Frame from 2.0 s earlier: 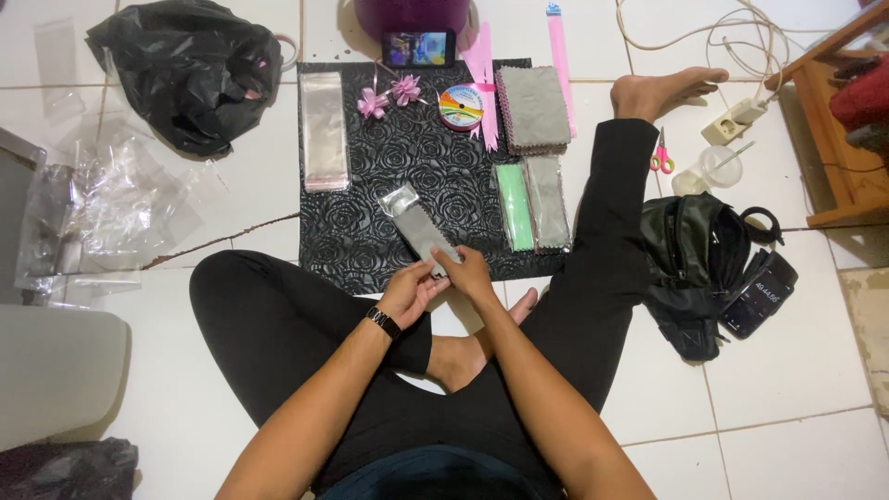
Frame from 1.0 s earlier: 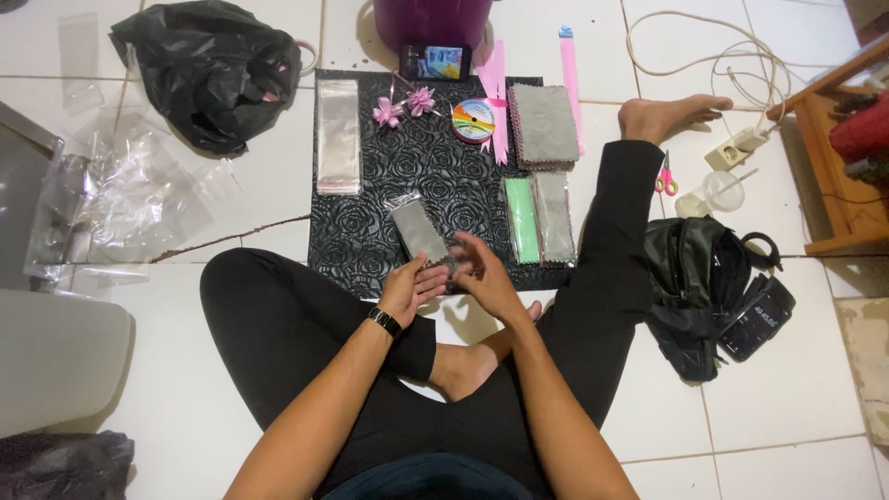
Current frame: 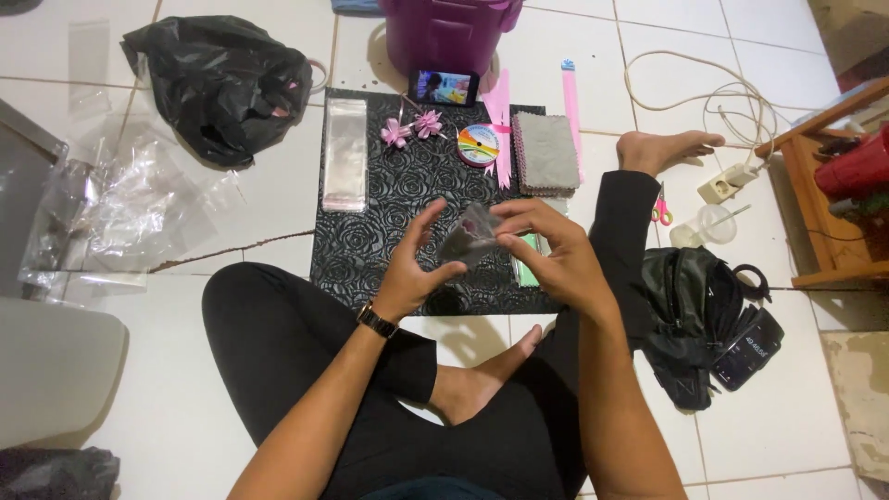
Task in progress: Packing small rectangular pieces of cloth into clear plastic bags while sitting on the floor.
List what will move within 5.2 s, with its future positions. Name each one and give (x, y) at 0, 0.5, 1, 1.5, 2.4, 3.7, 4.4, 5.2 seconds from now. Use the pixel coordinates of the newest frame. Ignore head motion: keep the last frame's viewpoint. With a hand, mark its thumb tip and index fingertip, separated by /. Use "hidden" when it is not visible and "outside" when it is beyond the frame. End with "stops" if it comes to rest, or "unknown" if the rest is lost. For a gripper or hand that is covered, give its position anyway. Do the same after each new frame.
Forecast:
gray cloth in clear plastic bag: (471, 236) (468, 267) (469, 263) (465, 271) (551, 248) hidden (586, 239) (586, 239)
pink cloth with gray backing: (547, 150) (547, 150) (547, 150) (547, 150) (547, 150) (557, 158) (556, 148) (470, 274)
left hand: (471, 265)/(444, 201) (469, 252)/(466, 244) (456, 246)/(462, 248) (448, 245)/(436, 237) (458, 274)/(459, 275) (470, 293)/(467, 294) (470, 294)/(469, 295) (463, 290)/(453, 286)
right hand: (498, 238)/(494, 232) (492, 253)/(493, 239) (494, 255)/(488, 248) (467, 282)/(478, 252) (565, 223)/(560, 221) (538, 201)/(544, 193) (563, 170)/(562, 170) (529, 260)/(526, 258)

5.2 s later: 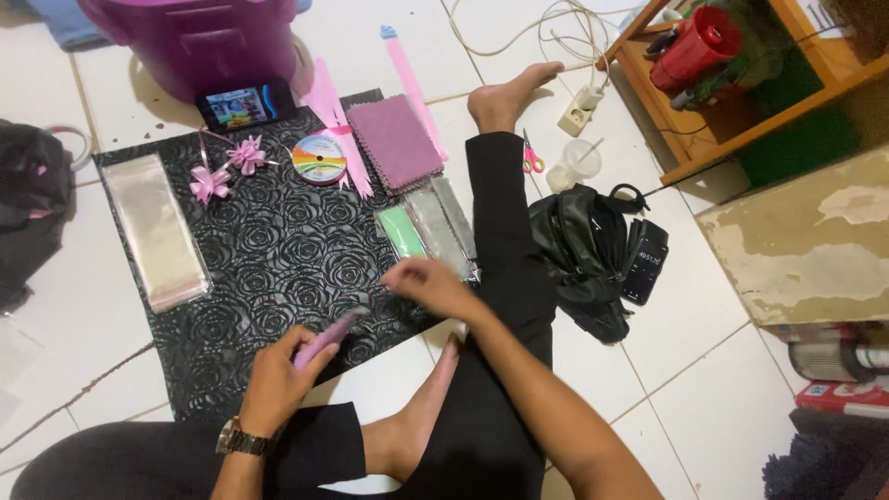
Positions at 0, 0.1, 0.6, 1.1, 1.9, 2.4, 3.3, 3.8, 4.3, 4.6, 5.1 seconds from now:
pink cloth with gray backing: (328, 339) (314, 350) (300, 329) (307, 336) (300, 340) (301, 337) (319, 329) (316, 316) (348, 372) (278, 277) (287, 289)
clear plastic cup with straw: (575, 164) (575, 164) (573, 165) (478, 225) outside outside (570, 144) (572, 165) stops
left hand: (330, 354)/(317, 353) (322, 347)/(311, 351) (308, 340)/(293, 345) (314, 333)/(300, 349) (297, 338)/(286, 337) (305, 340)/(293, 344) (311, 335)/(305, 347) (313, 332)/(305, 330) (332, 374)/(331, 367) (249, 321)/(247, 309) (258, 317)/(253, 313)
right hand: (393, 286)/(390, 284) (473, 225)/(468, 218) (556, 161)/(593, 139) (464, 251)/(471, 184) outside outside (563, 142)/(591, 105) (560, 159)/(623, 122) (369, 376)/(365, 364) (349, 289)/(332, 282) (331, 290)/(331, 282)

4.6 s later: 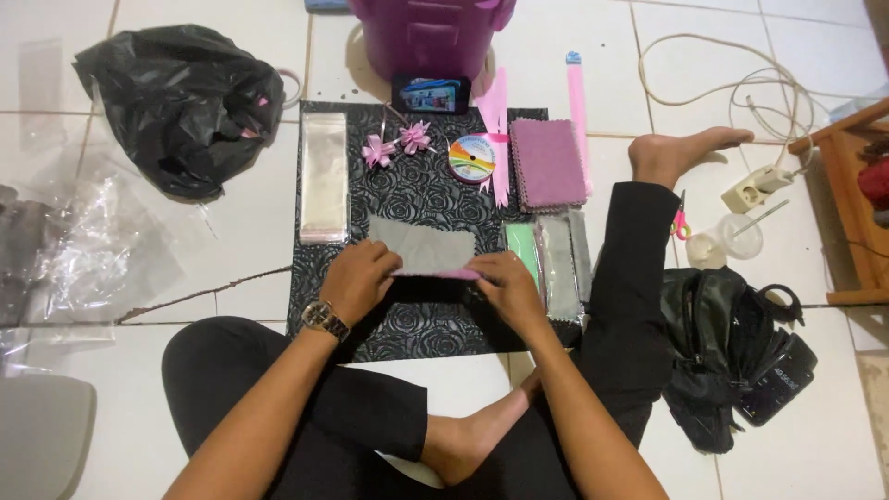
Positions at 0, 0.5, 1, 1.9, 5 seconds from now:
pink cloth with gray backing: (425, 251) (422, 269) (417, 269) (414, 273) (417, 262)
left hand: (390, 280)/(393, 270) (392, 280)/(388, 275) (377, 260)/(370, 265) (388, 275)/(380, 274) (332, 284)/(355, 277)
right hand: (477, 283)/(467, 272) (455, 280)/(457, 273) (456, 263)/(465, 259) (429, 274)/(425, 267) (496, 321)/(483, 315)

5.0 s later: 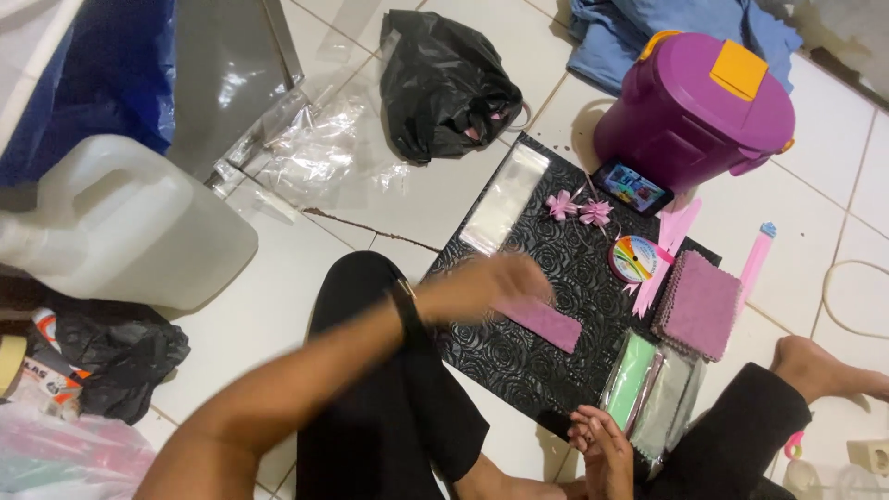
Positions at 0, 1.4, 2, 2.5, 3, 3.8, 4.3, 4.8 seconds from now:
pink cloth with gray backing: (539, 319) (539, 319) (539, 319) (529, 314) (529, 323) (600, 387) (618, 394) (604, 392)
clear plastic bag: hidden (552, 355) (535, 301) (515, 299) (526, 300) (530, 264) (562, 323) (545, 294)
left hand: (520, 298)/(538, 304) (576, 338)/(575, 334) (526, 280)/(523, 282) (526, 298)/(515, 300) (526, 282)/(519, 287) (518, 296)/(521, 282) (523, 319)/(516, 312) (519, 328)/(509, 319)
right hand: (594, 421)/(582, 407) (553, 382)/(563, 360) (555, 343)/(547, 341) (550, 317)/(554, 302) (520, 323)/(529, 317) (609, 367)/(607, 366) (634, 371)/(630, 370) (616, 371)/(618, 367)

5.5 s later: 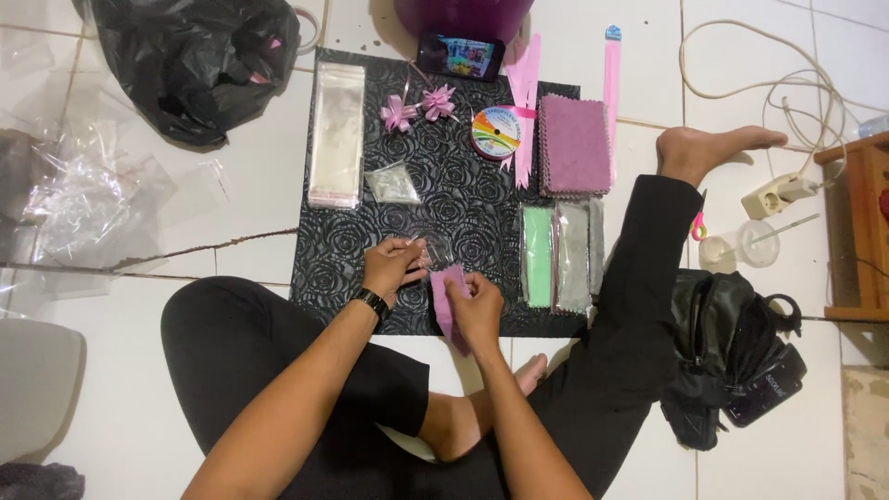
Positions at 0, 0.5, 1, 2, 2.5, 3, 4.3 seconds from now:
pink cloth with gray backing: (446, 299) (451, 297) (449, 300) (451, 302) (450, 295) (455, 282) (447, 251)
clear plastic bag: (404, 211) (407, 209) (434, 222) (429, 216) (426, 206) (423, 213) (435, 231)
left hand: (421, 242)/(416, 245) (434, 256)/(439, 247) (444, 265)/(448, 251) (445, 270)/(451, 263) (442, 267)/(448, 259) (443, 269)/(450, 263) (447, 274)/(453, 268)
right hand: (450, 282)/(454, 285) (455, 271)/(454, 276) (452, 267)/(459, 272) (452, 266)/(463, 259) (455, 259)/(463, 260) (454, 266)/(467, 261) (454, 270)/(466, 270)

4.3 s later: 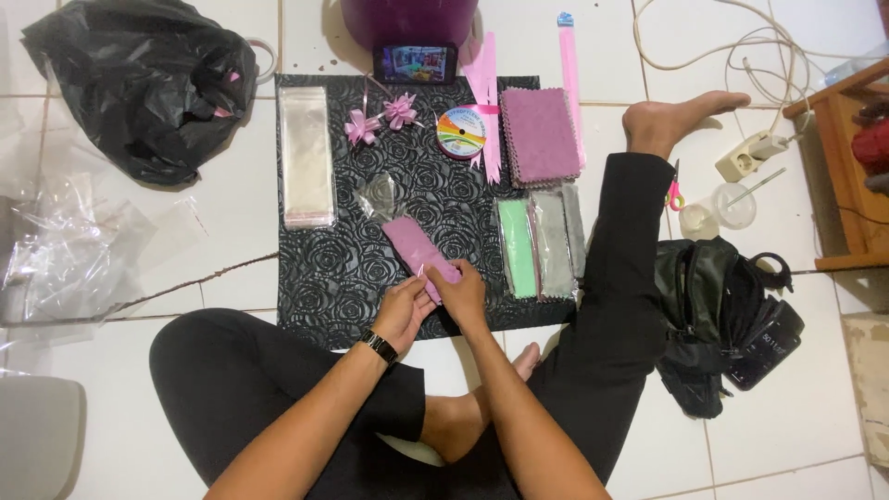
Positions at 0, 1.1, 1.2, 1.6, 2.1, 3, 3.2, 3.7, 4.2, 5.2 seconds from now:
pink cloth with gray backing: (420, 254) (423, 298) (423, 292) (415, 318) (404, 329) (439, 330) (436, 316) (433, 312) (449, 278) (527, 263)
clear plastic bag: (406, 236) (423, 298) (423, 292) (414, 314) (403, 327) (438, 320) (435, 308) (436, 299) (449, 265) (527, 263)
left hand: (424, 277)/(430, 270) (393, 284)/(413, 305) (383, 290)/(399, 301) (415, 299)/(408, 295) (406, 302)/(405, 308) (443, 291)/(405, 205) (450, 277)/(449, 249) (442, 259)/(443, 253) (430, 245)/(431, 237) (472, 258)/(474, 258)
right hand: (428, 272)/(442, 270) (447, 300)/(438, 293) (446, 295)/(439, 284) (476, 281)/(463, 260) (434, 315)/(435, 309) (463, 275)/(455, 279) (491, 255)/(473, 257) (472, 254)/(477, 225) (460, 256)/(472, 242) (547, 211)/(537, 214)

